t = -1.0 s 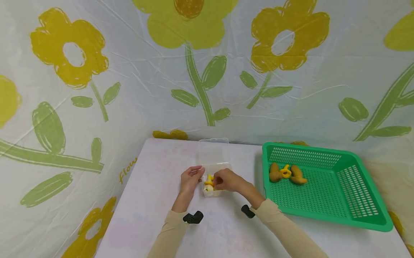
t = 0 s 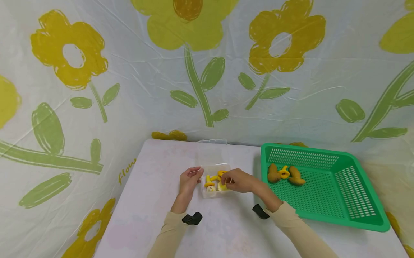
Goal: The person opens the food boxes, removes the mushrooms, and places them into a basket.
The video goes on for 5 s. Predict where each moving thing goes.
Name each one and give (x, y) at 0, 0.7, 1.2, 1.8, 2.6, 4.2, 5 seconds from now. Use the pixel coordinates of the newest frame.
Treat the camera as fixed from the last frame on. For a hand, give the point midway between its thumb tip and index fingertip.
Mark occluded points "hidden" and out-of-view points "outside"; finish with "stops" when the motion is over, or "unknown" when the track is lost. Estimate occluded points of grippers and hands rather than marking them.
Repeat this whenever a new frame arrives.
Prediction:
pale yellow thick-stemmed mushroom: (218, 187) (229, 184) (244, 171) (268, 164) (296, 165) hidden hidden
right hand: (231, 186) (239, 183) (253, 173) (279, 165) (306, 167) unknown

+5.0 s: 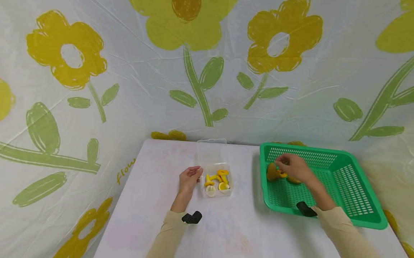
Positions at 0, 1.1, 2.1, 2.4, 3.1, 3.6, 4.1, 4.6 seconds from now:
cream white-capped mushroom: (210, 191) (210, 191) (210, 190) (211, 185) (223, 177) (241, 174) (261, 169) (274, 174)
right hand: (282, 164) (235, 171) (215, 187) (215, 181) (229, 168) (249, 164) (270, 161) (282, 166)

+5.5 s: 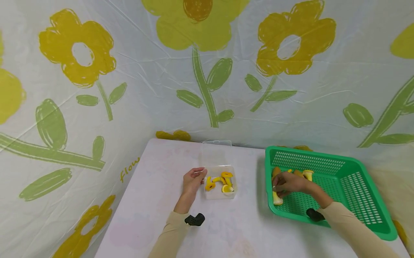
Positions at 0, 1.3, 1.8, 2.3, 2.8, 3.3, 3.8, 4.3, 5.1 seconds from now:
yellow mushroom with orange ring cap: (210, 184) (210, 184) (210, 184) (210, 184) (209, 184) (210, 183) (215, 181) (225, 174) (252, 169)
right hand: (281, 189) (266, 168) (246, 168) (227, 175) (217, 182) (218, 182) (223, 179) (234, 174) (262, 169)

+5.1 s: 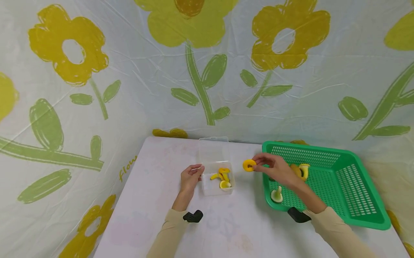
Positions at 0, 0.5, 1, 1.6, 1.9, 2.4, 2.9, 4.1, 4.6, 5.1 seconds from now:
yellow mushroom with orange ring cap: (250, 166) (267, 165) (283, 170) (287, 184) (284, 188) (277, 183) stops
right hand: (260, 165) (277, 165) (293, 169) (296, 183) (293, 189) (289, 177) (278, 167) (236, 173) (228, 182) (228, 182)

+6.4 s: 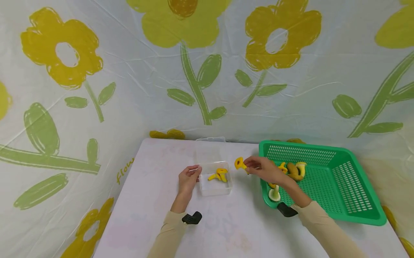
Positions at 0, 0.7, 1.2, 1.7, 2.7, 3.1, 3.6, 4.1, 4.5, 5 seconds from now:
yellow mushroom with white-rimmed orange cap: (241, 165) (271, 162) (286, 172) (289, 183) (287, 188) stops
right hand: (252, 167) (281, 167) (296, 177) (300, 187) (297, 184) (291, 173) (279, 165) (262, 161) (247, 163) (230, 167)

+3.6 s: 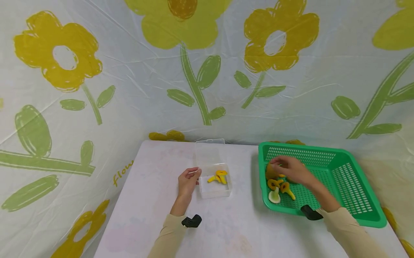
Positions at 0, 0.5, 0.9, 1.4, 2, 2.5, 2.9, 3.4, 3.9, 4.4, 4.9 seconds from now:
yellow mushroom with orange cap, straight stem: (222, 176) (222, 176) (222, 176) (222, 176) (219, 173) (218, 175) (220, 174) (227, 172) (241, 169) (258, 167) (275, 167)
right hand: (278, 166) (262, 163) (247, 165) (230, 168) (222, 174) (223, 173) (227, 171) (236, 169) (251, 167) (268, 164) (288, 164)

